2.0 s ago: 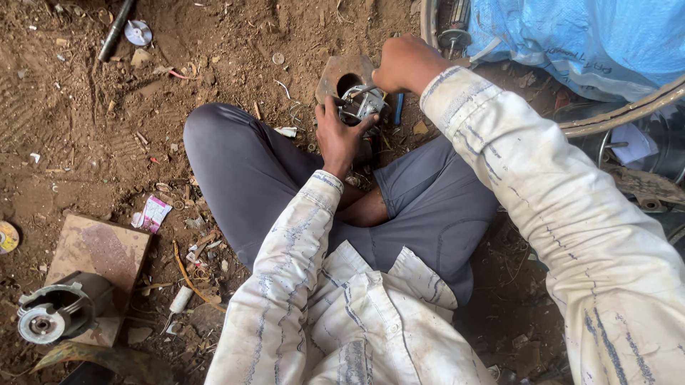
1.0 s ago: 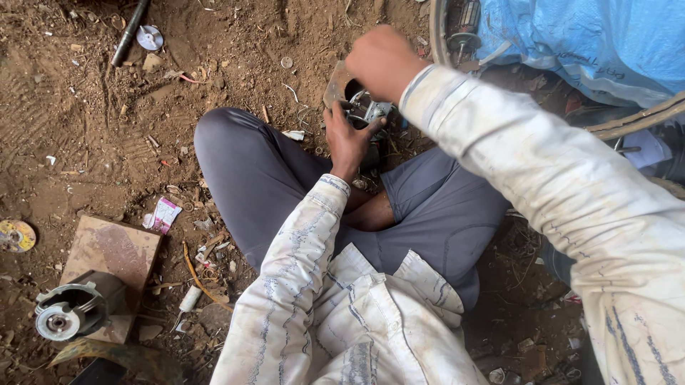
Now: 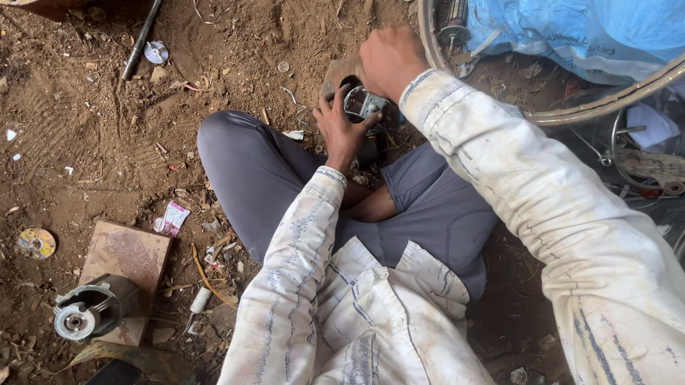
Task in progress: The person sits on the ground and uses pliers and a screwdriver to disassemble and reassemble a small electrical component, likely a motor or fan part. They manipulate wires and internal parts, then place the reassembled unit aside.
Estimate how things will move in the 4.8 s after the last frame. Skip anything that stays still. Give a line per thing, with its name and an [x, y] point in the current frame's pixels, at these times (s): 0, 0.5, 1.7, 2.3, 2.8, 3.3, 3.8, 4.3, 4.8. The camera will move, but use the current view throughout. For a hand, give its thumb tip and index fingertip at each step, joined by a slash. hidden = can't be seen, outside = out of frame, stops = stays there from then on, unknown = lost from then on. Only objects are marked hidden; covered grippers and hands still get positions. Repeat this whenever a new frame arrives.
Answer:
left hand: [380, 118]/[345, 88] [381, 119]/[347, 88] [364, 130]/[340, 116] [342, 187]/[343, 187] [350, 190]/[350, 183] [305, 115]/[314, 115] [298, 109]/[304, 113] [320, 116]/[319, 101] [344, 96]/[344, 87]
right hand: [372, 68]/[380, 61] [368, 69]/[363, 58] [378, 68]/[380, 64] [374, 63]/[374, 56] [372, 64]/[375, 56] [374, 55]/[375, 51] [372, 57]/[375, 53] [368, 59]/[369, 50] [371, 64]/[373, 61]

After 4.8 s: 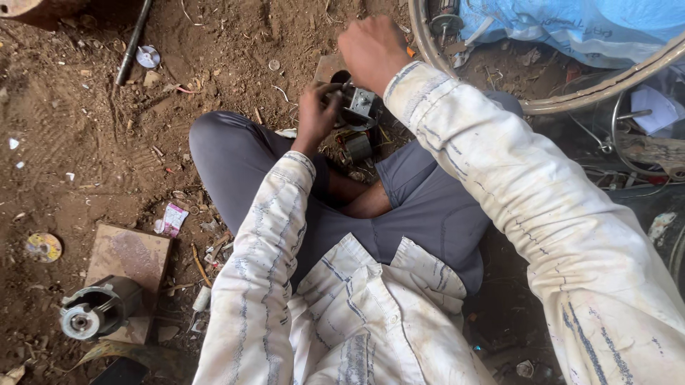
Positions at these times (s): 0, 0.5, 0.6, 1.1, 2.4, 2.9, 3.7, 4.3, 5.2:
green-handled screwdriver: hidden hidden hidden hidden [387, 95] [376, 110] [380, 102] [372, 95] hidden
left hand: [337, 94]/[337, 85] [340, 96]/[337, 87] [340, 96]/[336, 87] [340, 96]/[336, 87] [342, 80]/[337, 80] [346, 80]/[337, 77] [342, 123]/[335, 96] [341, 119]/[335, 97] [344, 115]/[339, 101]
right hand: [361, 61]/[363, 58] [352, 65]/[356, 61] [350, 72]/[357, 63] [348, 70]/[358, 63] [388, 108]/[390, 111] [375, 118]/[382, 115] [382, 110]/[392, 96] [372, 102]/[381, 88] [357, 84]/[360, 77]

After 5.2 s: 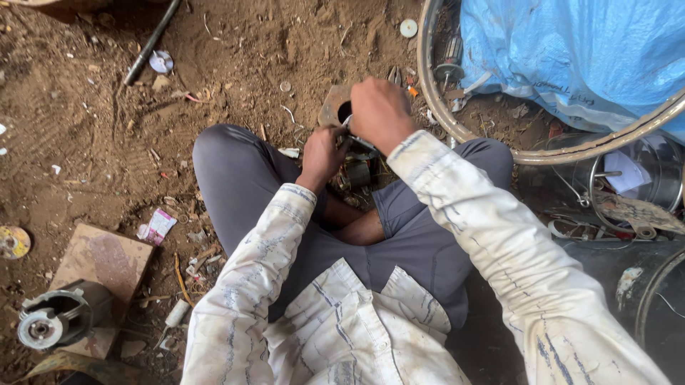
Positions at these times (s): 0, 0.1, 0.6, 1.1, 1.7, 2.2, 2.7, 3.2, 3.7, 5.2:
silver motor end housing: [360, 142] [357, 145] [354, 146] [357, 145] [356, 144] [356, 143] [357, 142] [357, 138] [358, 144] [345, 140]
right hand: [366, 117]/[370, 111] [356, 116]/[362, 108] [351, 104]/[351, 108] [355, 116]/[357, 109] [354, 110]/[356, 110] [353, 106]/[352, 105] [354, 105]/[355, 106] [355, 104]/[359, 104] [356, 107]/[355, 105] [357, 116]/[358, 117]

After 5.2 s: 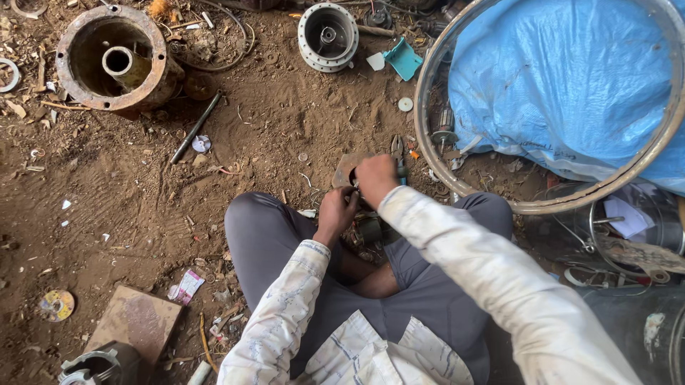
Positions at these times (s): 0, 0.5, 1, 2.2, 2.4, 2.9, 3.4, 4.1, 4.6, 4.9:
silver motor end housing: [361, 200] [378, 194] [376, 197] [381, 200] stops
green-handled screwdriver: hidden [422, 221] [415, 224] [431, 216] [427, 217] [436, 217] [435, 216] [433, 215] [435, 214] [430, 212]
left hand: [356, 194]/[355, 190] [363, 191]/[353, 189] [343, 170]/[326, 165] [390, 218]/[379, 188] [388, 217]/[380, 189] [393, 221]/[381, 187] stops
right hand: [371, 178]/[372, 179] [409, 205]/[405, 207] [413, 214]/[404, 211] [431, 218]/[437, 213] [432, 218]/[440, 217] [437, 218]/[447, 218] [434, 214]/[444, 214] [434, 212]/[446, 214] [437, 210]/[449, 213] [433, 206]/[449, 216]

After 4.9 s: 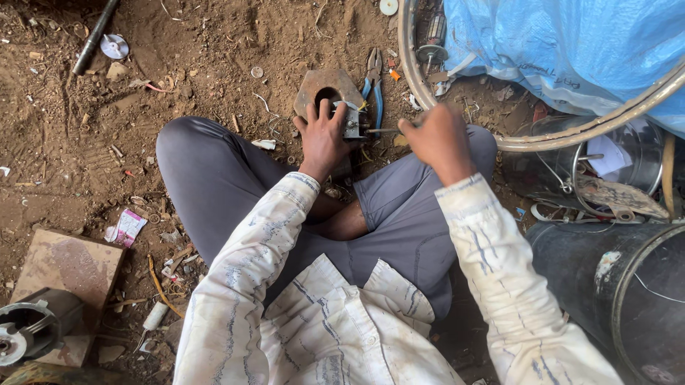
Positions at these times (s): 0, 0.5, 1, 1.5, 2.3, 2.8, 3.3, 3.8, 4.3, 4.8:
green-handled screwdriver: [397, 130] [389, 126] [370, 127] [380, 127] [375, 126] [379, 130] [385, 128] [391, 126] stops
left hand: [356, 145]/[343, 107] [346, 138]/[342, 105] [348, 136]/[340, 103] [359, 137]/[341, 97] [357, 142]/[336, 102] [359, 146]/[339, 102] [368, 143]/[373, 121] [365, 141]/[368, 113] [366, 137]/[366, 93] [365, 134]/[364, 95]
right hand: [400, 123]/[419, 135] [400, 130]/[403, 120] [383, 123]/[400, 119] [390, 122]/[401, 117] [384, 116]/[400, 117] [392, 119]/[399, 119] [385, 129]/[390, 123] [400, 131]/[402, 118] [400, 125]/[412, 117] [398, 126]/[416, 125]

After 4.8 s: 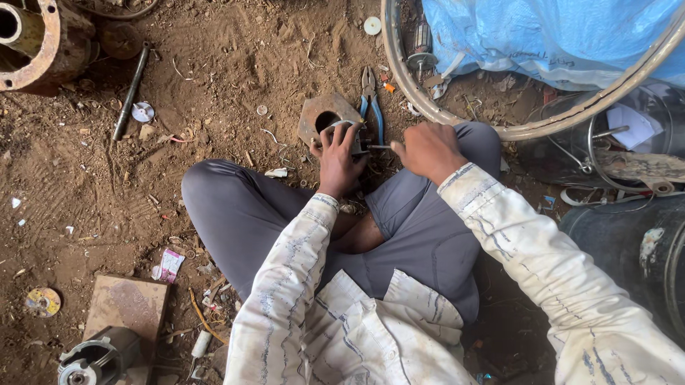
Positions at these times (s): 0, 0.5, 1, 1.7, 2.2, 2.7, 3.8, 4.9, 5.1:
green-handled screwdriver: [390, 148] [395, 147] [391, 148] [385, 141] [391, 157] [392, 163] [377, 175] [387, 121] [388, 120]
small metal mounting bracket: hidden hidden hidden hidden hidden hidden [360, 169] [391, 145] [389, 141]
left hand: [366, 158]/[359, 123] [371, 161]/[359, 124] [368, 160]/[357, 123] [361, 155]/[354, 126] [359, 159]/[353, 129] [360, 152]/[351, 129] [349, 152]/[342, 122] [368, 144]/[343, 139] [370, 145]/[347, 140]
right hand: [394, 149]/[412, 146] [409, 150]/[410, 144] [371, 145]/[376, 145] [381, 146]/[379, 152] [379, 146]/[381, 152] [385, 147]/[385, 149] [368, 168]/[374, 162] [375, 159]/[385, 134] [379, 156]/[388, 133]

